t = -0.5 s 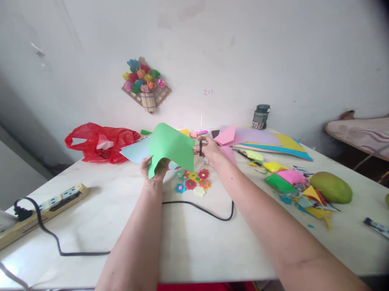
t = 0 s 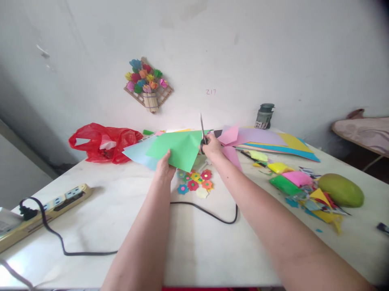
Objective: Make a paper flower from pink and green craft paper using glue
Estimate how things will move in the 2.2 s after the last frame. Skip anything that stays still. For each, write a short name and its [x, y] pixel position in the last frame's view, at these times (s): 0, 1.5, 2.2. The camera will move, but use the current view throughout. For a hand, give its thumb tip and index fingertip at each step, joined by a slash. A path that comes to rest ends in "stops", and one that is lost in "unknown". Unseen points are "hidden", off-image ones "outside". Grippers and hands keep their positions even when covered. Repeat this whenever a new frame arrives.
black-handled scissors: [203, 136] [198, 133] [200, 161]
left hand: [170, 149]/[167, 147] [173, 160]/[171, 160] [173, 161]/[171, 156]
right hand: [201, 145]/[201, 138] [196, 140]/[199, 136] [195, 165]/[203, 168]

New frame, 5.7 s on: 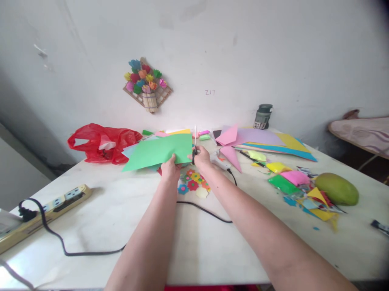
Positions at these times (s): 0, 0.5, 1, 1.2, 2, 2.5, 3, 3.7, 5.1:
green craft paper sheet: [160, 151] [162, 155] [161, 159] [162, 157] [163, 157] [163, 158] stops
black-handled scissors: hidden [199, 161] [203, 165] stops
left hand: [175, 154]/[172, 151] [174, 152]/[170, 148] [175, 154]/[171, 150] [175, 154]/[172, 150] [178, 153]/[173, 148] [178, 152]/[173, 148] [177, 152]/[174, 149] [177, 152]/[173, 148] [182, 154]/[181, 149]

